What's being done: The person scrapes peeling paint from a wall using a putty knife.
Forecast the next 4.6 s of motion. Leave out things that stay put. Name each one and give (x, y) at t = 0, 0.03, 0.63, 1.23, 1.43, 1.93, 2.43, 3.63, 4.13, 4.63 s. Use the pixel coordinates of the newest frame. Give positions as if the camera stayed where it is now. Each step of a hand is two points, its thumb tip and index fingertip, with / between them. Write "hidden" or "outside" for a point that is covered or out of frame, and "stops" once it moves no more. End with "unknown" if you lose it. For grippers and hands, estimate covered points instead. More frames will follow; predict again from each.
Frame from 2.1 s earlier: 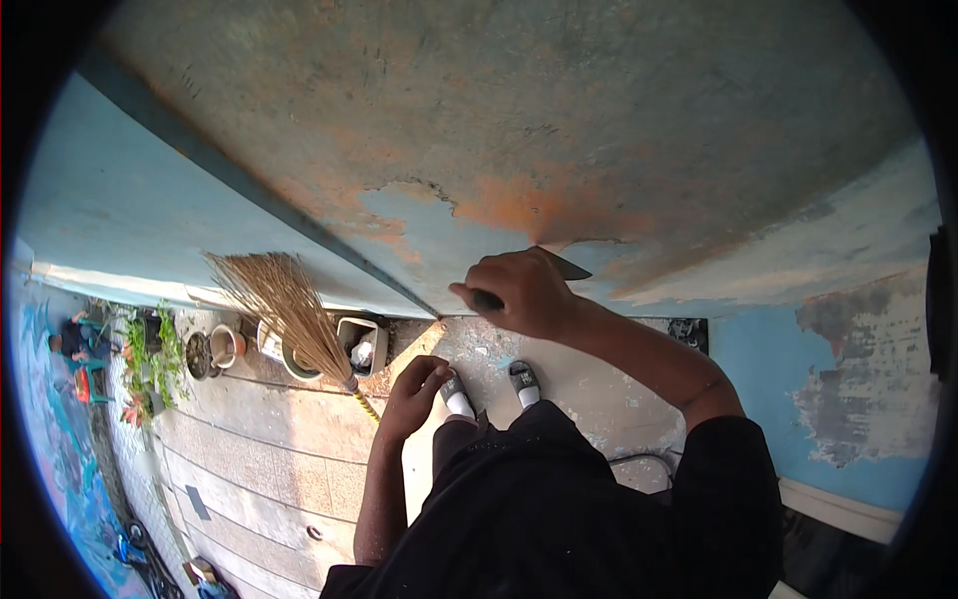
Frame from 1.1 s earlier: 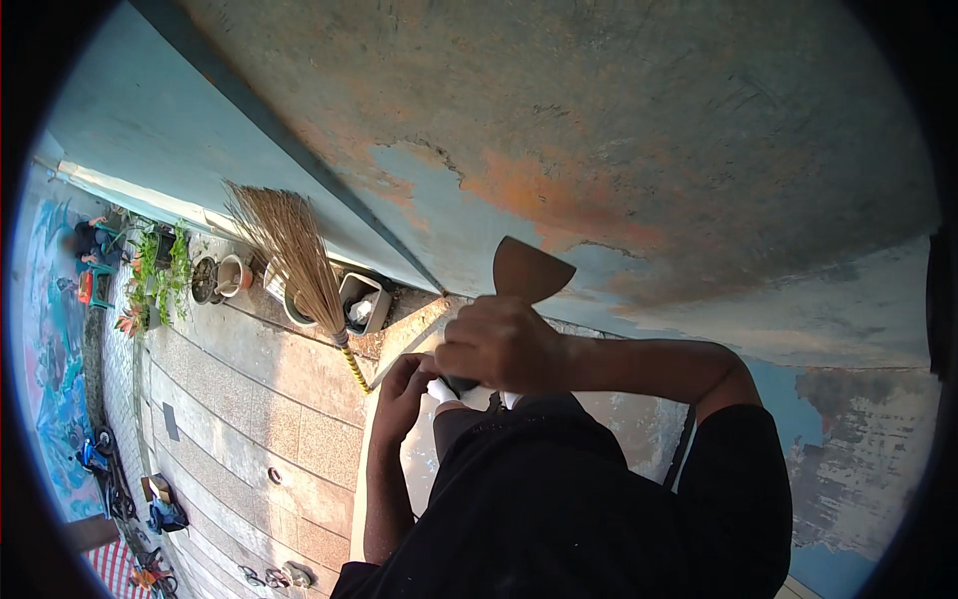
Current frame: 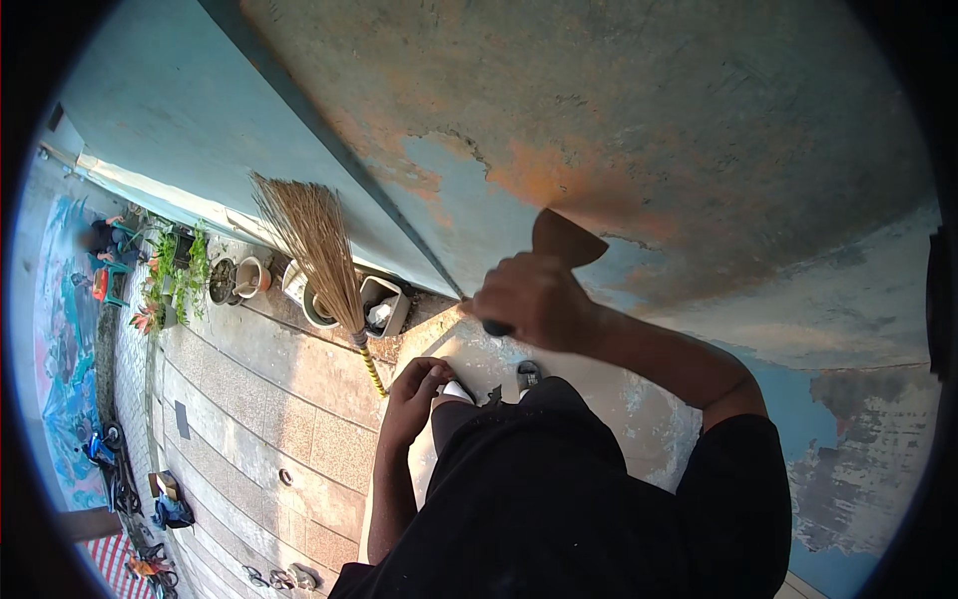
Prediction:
putty knife with green and black handle: (548, 264) (549, 262) (545, 269) (548, 290) (567, 270) (556, 260) (546, 295) (553, 264) (560, 303) (517, 340)
left hand: (439, 368)/(445, 365) (439, 368)/(445, 366) (444, 372)/(449, 369) (456, 373)/(460, 369) (460, 374)/(465, 371) (462, 368)/(465, 365) (457, 371)/(460, 366) (454, 382)/(458, 377) (455, 388)/(459, 383) (534, 388)/(499, 343)
right hand: (472, 325)/(499, 318) (479, 301)/(505, 297) (485, 324)/(490, 315) (484, 347)/(506, 337) (494, 324)/(515, 315) (504, 316)/(499, 307) (490, 346)/(488, 339) (494, 325)/(487, 320) (498, 348)/(511, 340) (489, 354)/(502, 337)

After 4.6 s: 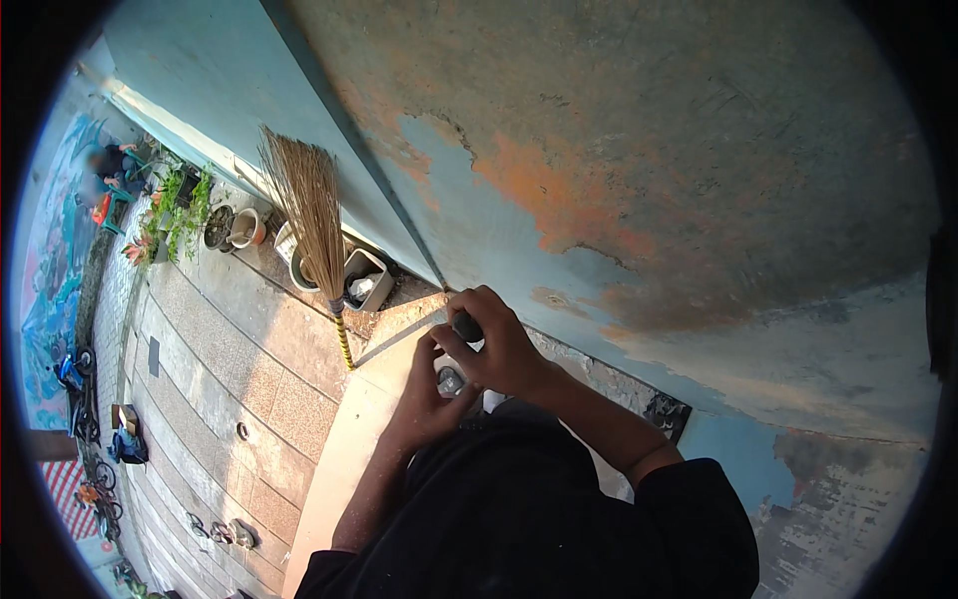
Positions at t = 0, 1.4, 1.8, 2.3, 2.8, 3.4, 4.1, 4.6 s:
putty knife with green and black handle: (469, 328) (518, 285) (520, 284) (534, 278) (502, 290) (516, 285) (532, 282) (520, 286)
left hand: (480, 380)/(454, 329) (428, 312)/(473, 288) (421, 312)/(468, 287) (458, 272)/(496, 264) (414, 319)/(457, 293) (434, 300)/(478, 283) (444, 305)/(495, 277) (435, 317)/(484, 287)
right hand: (439, 336)/(455, 323) (701, 347)/(669, 329) (691, 345)/(665, 325) (685, 345)/(659, 325) (682, 350)/(656, 326) (680, 350)/(656, 326) stops

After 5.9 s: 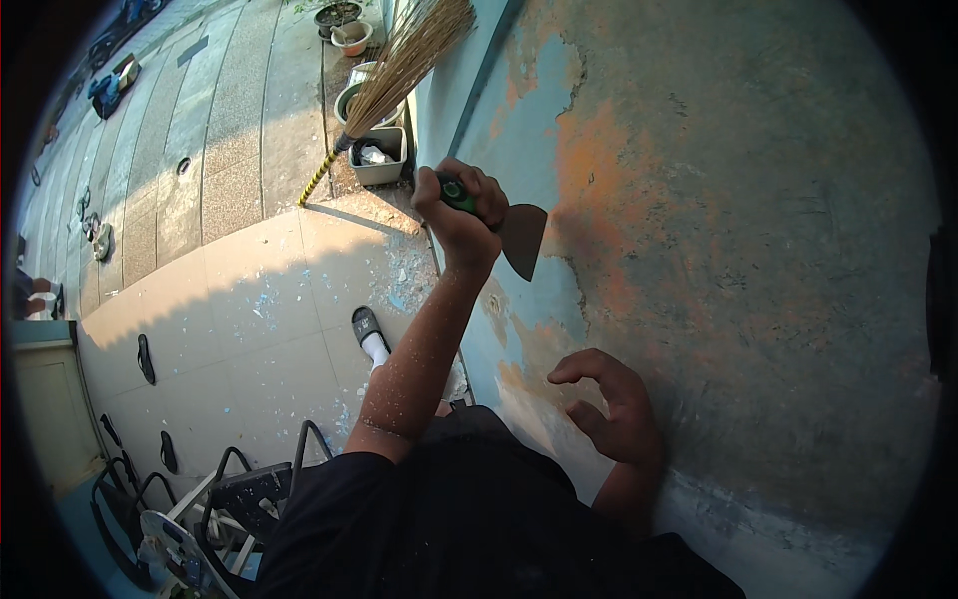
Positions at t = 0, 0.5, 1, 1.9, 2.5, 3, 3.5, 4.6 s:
putty knife with green and black handle: (497, 223) (517, 250) (564, 352) (557, 254) (513, 233) (477, 256) (488, 238) (492, 233)
left hand: (405, 169)/(466, 191) (473, 185)/(506, 213) (586, 362)/(571, 326) (344, 248)/(347, 257) (385, 247)/(389, 256) (372, 246)/(375, 254) unknown
right hand: (567, 409)/(561, 380) (561, 408)/(560, 380) (535, 392)/(564, 333) (550, 246)/(567, 272) (471, 236)/(484, 245) (428, 248)/(445, 260) (432, 232)/(447, 245) (430, 228)/(447, 239)

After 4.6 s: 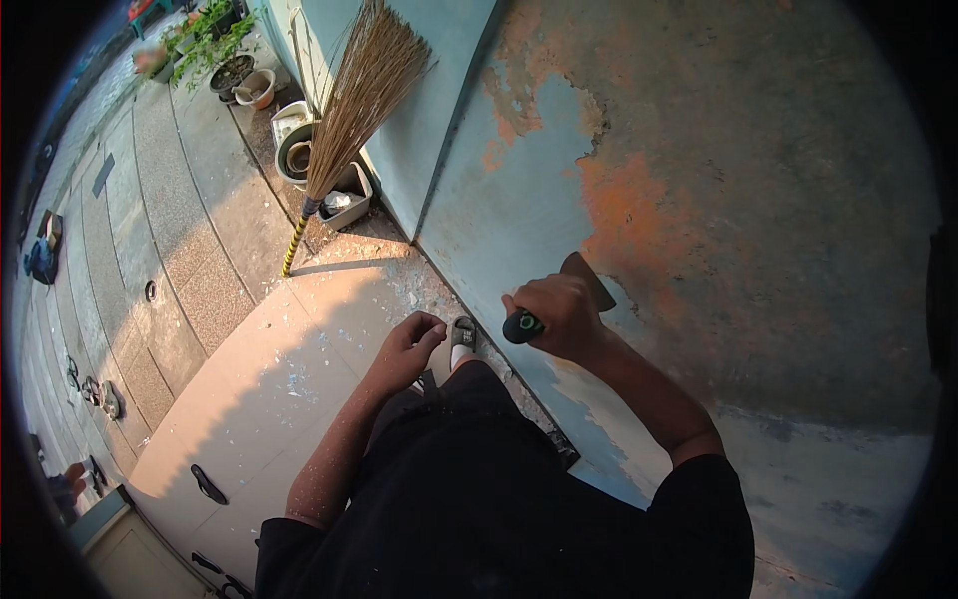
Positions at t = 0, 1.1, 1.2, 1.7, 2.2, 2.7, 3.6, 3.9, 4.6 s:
putty knife with green and black handle: (564, 297) (574, 278) (559, 296) (574, 275) (588, 258) (573, 263) (572, 230) (564, 228) (559, 253)
right hand: (507, 309)/(528, 314) (512, 282)/(537, 292) (504, 296)/(532, 306) (527, 264)/(548, 276) (522, 261)/(551, 270) (512, 255)/(539, 264) (497, 240)/(528, 247) (505, 231)/(532, 240) (517, 248)/(536, 255)

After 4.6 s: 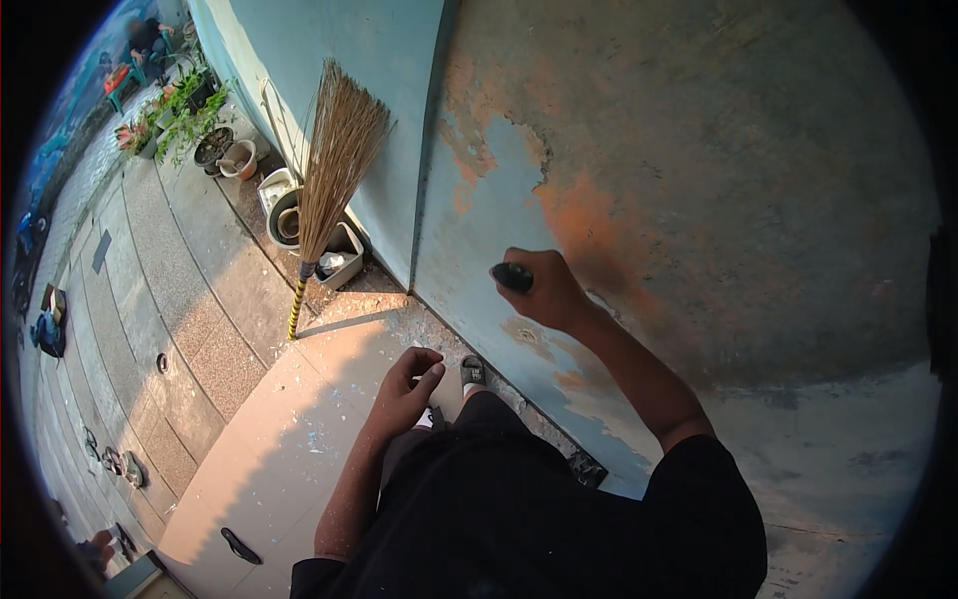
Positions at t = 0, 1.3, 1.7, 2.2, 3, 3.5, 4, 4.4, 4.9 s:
putty knife with green and black handle: (531, 280) (563, 327) (544, 324) (528, 312) (549, 301) (514, 313) (540, 299) (524, 307) (545, 304)
left hand: (441, 367)/(440, 361) (514, 307)/(539, 316) (476, 327)/(510, 326) (445, 315)/(484, 315) (486, 279)/(513, 287) (446, 297)/(485, 299) (463, 283)/(495, 287) (447, 296)/(486, 299) (477, 286)/(508, 293)
right hand: (493, 282)/(511, 286) (633, 390)/(625, 375) (634, 403)/(626, 388) (638, 402)/(628, 390) (631, 405)/(624, 392) stops

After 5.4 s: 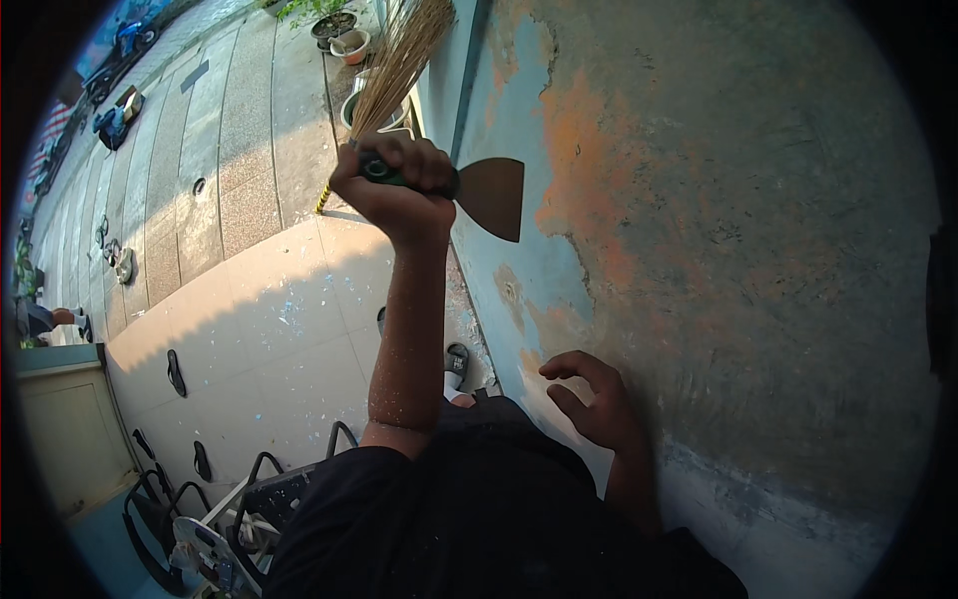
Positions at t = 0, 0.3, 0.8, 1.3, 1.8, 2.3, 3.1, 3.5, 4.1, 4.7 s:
putty knife with green and black handle: (451, 184) (475, 175) (482, 177) (509, 194) (456, 167) (494, 188) (483, 174) (478, 190) (530, 230) (488, 269)
left hand: (349, 145)/(403, 160) (374, 123)/(426, 143) (381, 135)/(434, 155) (443, 126)/(478, 155) (372, 113)/(425, 135) (405, 120)/(450, 149) (386, 105)/(439, 133) (401, 133)/(448, 159) (506, 159)/(522, 194) (459, 294)/(451, 250)
right hand: (548, 392)/(549, 371) (552, 391)/(548, 371) (549, 392)/(543, 371) (544, 392)/(542, 372) (548, 391)/(545, 369) (539, 395)/(537, 374) (534, 399)/(531, 379) (538, 396)/(536, 376) (529, 400)/(527, 377) (459, 284)/(471, 256)

